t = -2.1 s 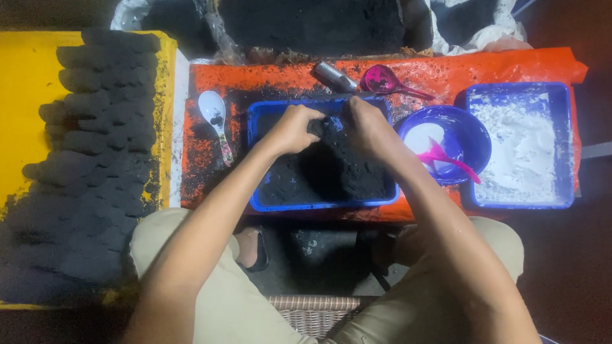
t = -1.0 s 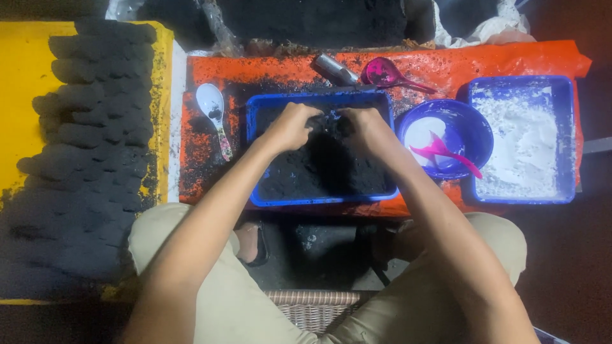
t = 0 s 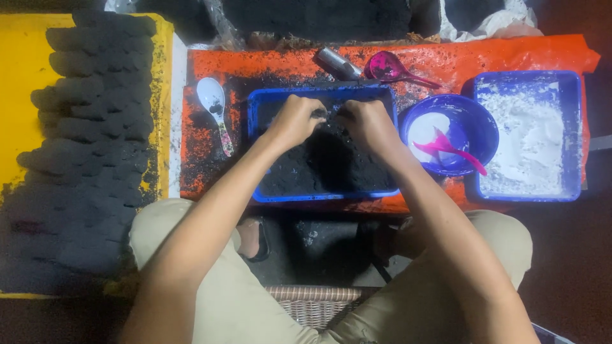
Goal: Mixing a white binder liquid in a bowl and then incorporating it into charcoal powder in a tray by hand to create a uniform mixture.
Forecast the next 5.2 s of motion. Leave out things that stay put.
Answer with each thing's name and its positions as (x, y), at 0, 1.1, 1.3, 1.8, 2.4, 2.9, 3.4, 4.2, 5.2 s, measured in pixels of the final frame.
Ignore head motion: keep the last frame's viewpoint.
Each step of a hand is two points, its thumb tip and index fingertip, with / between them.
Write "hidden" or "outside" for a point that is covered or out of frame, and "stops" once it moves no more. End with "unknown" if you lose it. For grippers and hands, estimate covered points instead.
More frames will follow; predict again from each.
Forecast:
left hand: (322, 123)/(325, 110) (344, 113)/(336, 90) (347, 109)/(344, 86) (344, 126)/(345, 104) (318, 173)/(309, 130) (301, 148)/(309, 130) (313, 154)/(318, 131) (327, 123)/(316, 129) (320, 130)/(321, 117)
right hand: (338, 117)/(335, 111) (332, 142)/(337, 137) (312, 129)/(328, 123) (332, 141)/(341, 139) (317, 165)/(315, 129) (336, 165)/(351, 129) (339, 150)/(334, 143) (355, 121)/(358, 109) (352, 107)/(353, 105)

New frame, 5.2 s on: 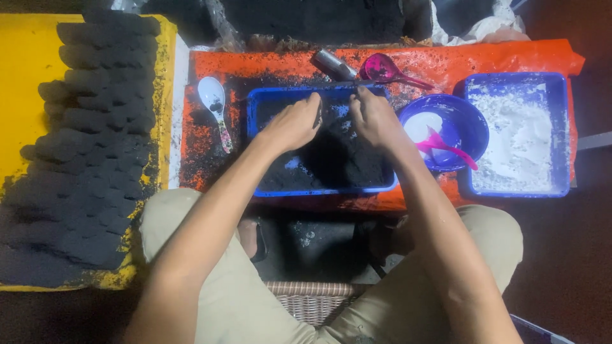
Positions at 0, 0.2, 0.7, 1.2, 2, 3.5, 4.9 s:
left hand: (316, 122)/(318, 111) (304, 122)/(313, 113) (329, 101)/(307, 121) (301, 114)/(306, 114) (309, 118)/(314, 112) (317, 108)/(314, 112) (310, 147)/(317, 116)
right hand: (347, 99)/(348, 99) (352, 105)/(354, 93) (356, 93)/(357, 94) (350, 105)/(351, 106) (347, 101)/(353, 106) (335, 113)/(341, 114) (345, 113)/(351, 106)

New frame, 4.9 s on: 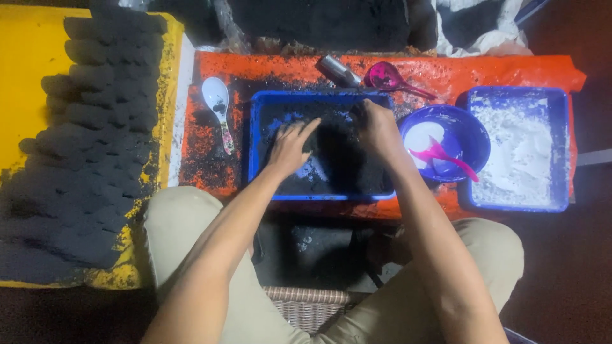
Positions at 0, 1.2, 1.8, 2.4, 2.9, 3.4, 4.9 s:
left hand: (311, 152)/(319, 121) (296, 130)/(287, 111) (317, 153)/(318, 124) (310, 155)/(311, 126) (316, 153)/(313, 131) (320, 141)/(311, 118) (323, 148)/(318, 135)
right hand: (348, 120)/(354, 114) (326, 160)/(334, 129) (314, 163)/(321, 125) (331, 144)/(335, 137) (324, 156)/(332, 130) (321, 131)/(331, 108) (321, 163)/(319, 152)

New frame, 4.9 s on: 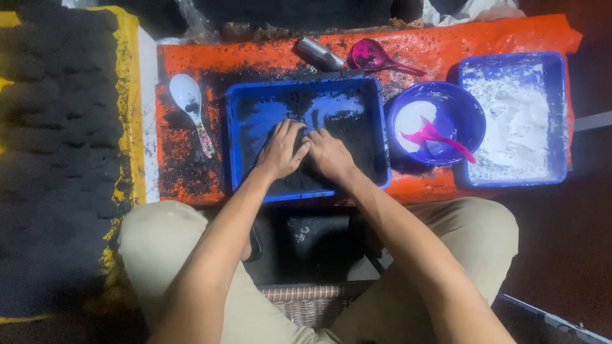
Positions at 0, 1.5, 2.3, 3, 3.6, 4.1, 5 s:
left hand: (310, 144)/(304, 128) (318, 129)/(310, 125) (317, 95)/(301, 105) (300, 100)/(294, 102) (302, 107)/(305, 90) (296, 99)/(306, 91) (297, 99)/(306, 89)
right hand: (310, 156)/(307, 144) (338, 88)/(340, 95) (341, 98)/(339, 90) (350, 100)/(339, 83) (332, 88)/(338, 90) (346, 99)/(343, 86) (341, 100)/(344, 85)

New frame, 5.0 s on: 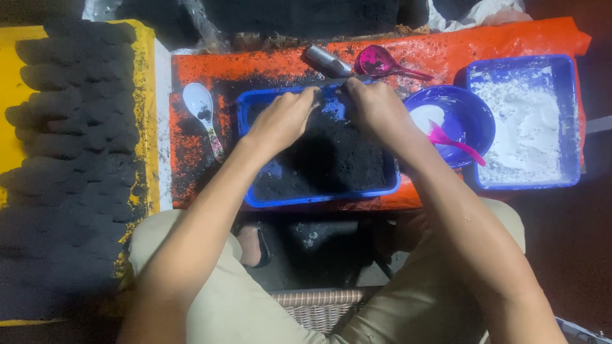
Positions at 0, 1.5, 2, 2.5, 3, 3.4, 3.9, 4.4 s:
left hand: (307, 108)/(315, 98) (321, 99)/(297, 123) (301, 114)/(309, 108) (319, 101)/(299, 124) (309, 117)/(300, 128) (309, 188)/(286, 128) (321, 184)/(302, 125) (308, 171)/(322, 139)
right hand: (350, 107)/(352, 93) (347, 97)/(348, 96) (354, 106)/(349, 93) (339, 98)/(339, 94) (338, 119)/(347, 121) (304, 180)/(303, 138) (337, 194)/(340, 130) (329, 178)/(323, 147)

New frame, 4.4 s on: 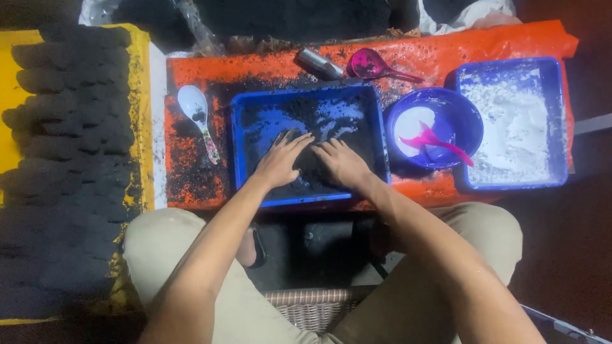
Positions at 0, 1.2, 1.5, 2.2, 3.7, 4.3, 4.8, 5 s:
left hand: (299, 170)/(313, 139) (299, 135)/(299, 140) (297, 127)/(295, 127) (286, 91)/(274, 115) (296, 99)/(286, 119) (302, 133)/(294, 118) (309, 184)/(295, 133) (299, 166)/(301, 135)
right hand: (321, 178)/(314, 147) (331, 95)/(340, 113) (338, 110)/(342, 94) (342, 81)/(342, 84) (338, 84)/(343, 84) (338, 122)/(334, 111) (313, 176)/(306, 136) (319, 168)/(309, 139)

